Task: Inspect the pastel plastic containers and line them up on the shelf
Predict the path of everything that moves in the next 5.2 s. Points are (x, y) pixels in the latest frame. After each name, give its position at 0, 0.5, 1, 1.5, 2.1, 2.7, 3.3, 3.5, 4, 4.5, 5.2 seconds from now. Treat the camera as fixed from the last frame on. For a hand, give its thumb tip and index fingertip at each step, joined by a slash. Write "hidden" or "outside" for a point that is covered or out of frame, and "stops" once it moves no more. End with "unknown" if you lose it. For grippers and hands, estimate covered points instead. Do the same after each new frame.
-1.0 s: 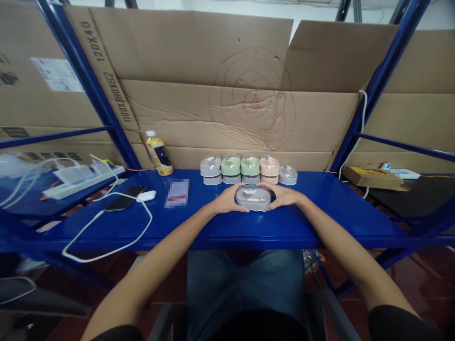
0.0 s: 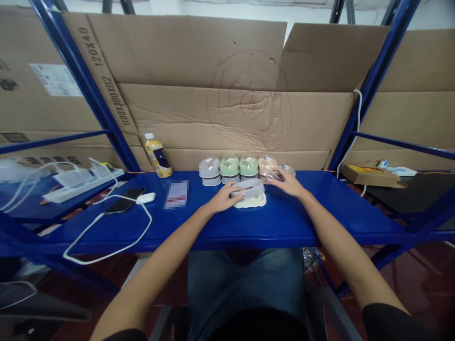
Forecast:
lavender-grey plastic container with clear lid: (249, 192) (247, 191) (252, 195) (280, 197) (306, 175) (302, 173) stops
lavender-grey plastic container with clear lid: (288, 172) (288, 172) (288, 172) (288, 172) (288, 172) (285, 179) (258, 198) (252, 201) (237, 179) (254, 196) (254, 199)
left hand: (244, 194)/(246, 191) (243, 196)/(243, 190) (255, 210)/(248, 179) (250, 206)/(247, 185) (249, 205)/(247, 188) (249, 205)/(248, 191) (252, 214)/(248, 181) (251, 215)/(253, 193) (236, 185)/(237, 183) (253, 213)/(250, 186) (252, 215)/(249, 183)
right hand: (267, 181)/(269, 171) (267, 181)/(268, 170) (251, 208)/(244, 186) (281, 204)/(278, 184) (308, 171)/(318, 168) (286, 189)/(285, 177) (259, 201)/(257, 179) (259, 194)/(258, 174) (269, 180)/(269, 172) (263, 204)/(253, 183) (254, 211)/(242, 190)

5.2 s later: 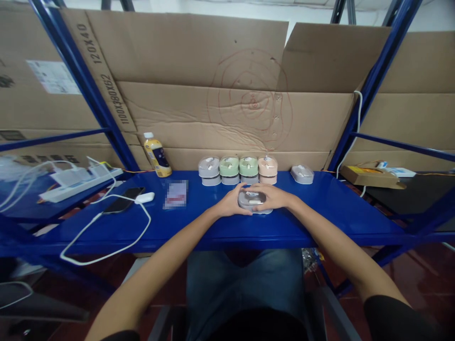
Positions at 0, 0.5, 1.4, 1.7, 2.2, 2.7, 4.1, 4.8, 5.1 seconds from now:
lavender-grey plastic container with clear lid: (255, 199) (275, 198) (283, 180) (286, 174) stops
peach plastic container with clear lid: (267, 165) (267, 165) (266, 165) (267, 166) (251, 191) (251, 195) stops
left hand: (252, 215)/(250, 183) (248, 203)/(246, 184) (248, 202)/(246, 190) (248, 202)/(246, 190) (249, 204)/(244, 179) (249, 211)/(246, 183) (252, 209)/(245, 179) (252, 208)/(242, 176) (252, 211)/(245, 179)
right hand: (254, 211)/(243, 190) (278, 209)/(278, 187) (265, 170)/(277, 165) (264, 169)/(274, 163) (264, 201)/(256, 182) (251, 202)/(249, 181) (251, 209)/(244, 185) (249, 207)/(246, 184) (254, 211)/(247, 185)

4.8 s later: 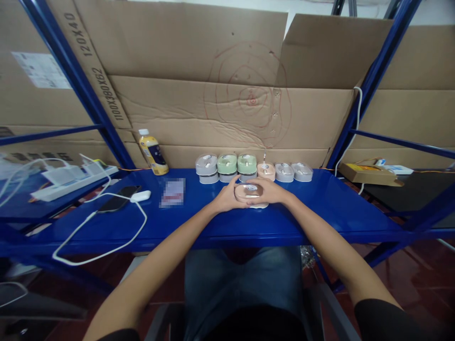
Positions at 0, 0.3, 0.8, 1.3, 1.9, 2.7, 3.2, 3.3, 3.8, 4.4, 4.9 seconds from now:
peach plastic container with clear lid: (250, 193) (249, 194) (296, 151) (300, 162) stops
peach plastic container with clear lid: (266, 171) (266, 171) (266, 171) (266, 171) (266, 182) (251, 196) (257, 200) (258, 200) (254, 194) (243, 178) (255, 195)
left hand: (250, 207)/(240, 174) (250, 209)/(242, 177) (246, 193)/(241, 176) (246, 194)/(242, 180) (246, 194)/(242, 180) (250, 216)/(251, 183) (251, 215)/(252, 185) (252, 213)/(252, 186) (249, 201)/(251, 195) (239, 188)/(240, 183) (252, 211)/(245, 178)
right hand: (247, 205)/(244, 182) (252, 209)/(245, 183) (287, 159)/(302, 149) (292, 160)/(309, 155) (259, 187)/(267, 178) (251, 216)/(244, 187) (257, 193)/(254, 175) (260, 186)/(259, 170) (265, 177)/(267, 164) (270, 173)/(273, 161) (258, 204)/(249, 181)

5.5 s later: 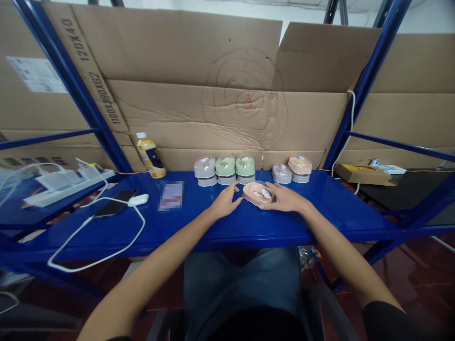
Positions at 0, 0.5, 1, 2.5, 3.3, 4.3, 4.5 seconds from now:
peach plastic container with clear lid: (258, 195) (258, 191) (259, 189) (264, 174) stops
green plastic container with clear lid: (245, 166) (245, 166) (245, 166) (243, 165) (249, 197) (222, 169) (241, 179)
left hand: (246, 201)/(243, 184) (249, 202)/(248, 183) (249, 203)/(250, 185) (232, 198)/(242, 187) (249, 214)/(247, 184) (225, 176)/(222, 177) (239, 190)/(237, 186)
right hand: (258, 206)/(258, 184) (259, 198)/(259, 183) (256, 193)/(260, 180) (239, 170)/(252, 160) (255, 212)/(246, 185) (269, 170)/(268, 167) (265, 175)/(265, 166)

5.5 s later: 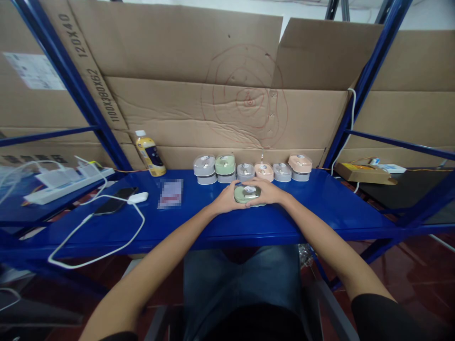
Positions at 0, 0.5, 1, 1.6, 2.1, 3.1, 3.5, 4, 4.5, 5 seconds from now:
green plastic container with clear lid: (248, 193) (248, 194) (275, 155) (282, 163) stops
lavender-grey plastic container with clear lid: (245, 171) (245, 171) (245, 171) (245, 171) (246, 185) (237, 175) (247, 194) (248, 195) (245, 196) (244, 196)
left hand: (250, 207)/(242, 181) (247, 208)/(243, 184) (240, 190)/(236, 177) (240, 193)/(238, 183) (239, 187)/(234, 177) (236, 184)/(235, 181) (245, 204)/(246, 190) (248, 212)/(240, 176) (242, 212)/(240, 179) (241, 211)/(240, 179)
right hand: (247, 208)/(240, 184) (253, 207)/(243, 184) (271, 164)/(280, 151) (256, 169)/(261, 158) (239, 190)/(249, 180) (260, 173)/(263, 165) (260, 178)/(258, 168) (250, 205)/(241, 185) (248, 207)/(237, 188) (246, 206)/(236, 187)

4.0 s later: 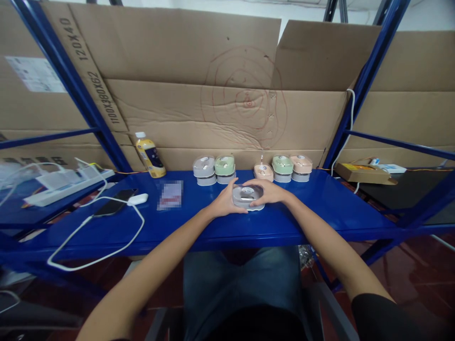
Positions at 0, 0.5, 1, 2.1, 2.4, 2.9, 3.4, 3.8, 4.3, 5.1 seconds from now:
lavender-grey plastic container with clear lid: (247, 196) (245, 197) (244, 197) (244, 173) stops
green plastic container with clear lid: (225, 166) (225, 166) (225, 166) (225, 166) (223, 166) (223, 163) (246, 195) (243, 195) (242, 191) (246, 194)
left hand: (248, 213)/(240, 177) (242, 213)/(240, 180) (241, 212)/(240, 180) (236, 190)/(236, 188) (223, 186)/(225, 188) (223, 183)/(223, 185) (242, 204)/(238, 178) (246, 209)/(242, 182) (241, 196)/(241, 192) (248, 207)/(240, 181)
right hand: (250, 206)/(241, 186) (247, 208)/(237, 189) (246, 207)/(236, 188) (252, 179)/(251, 173) (226, 170)/(235, 161) (218, 169)/(229, 158) (257, 207)/(244, 182) (240, 206)/(237, 184) (259, 178)/(259, 170) (245, 203)/(242, 182)

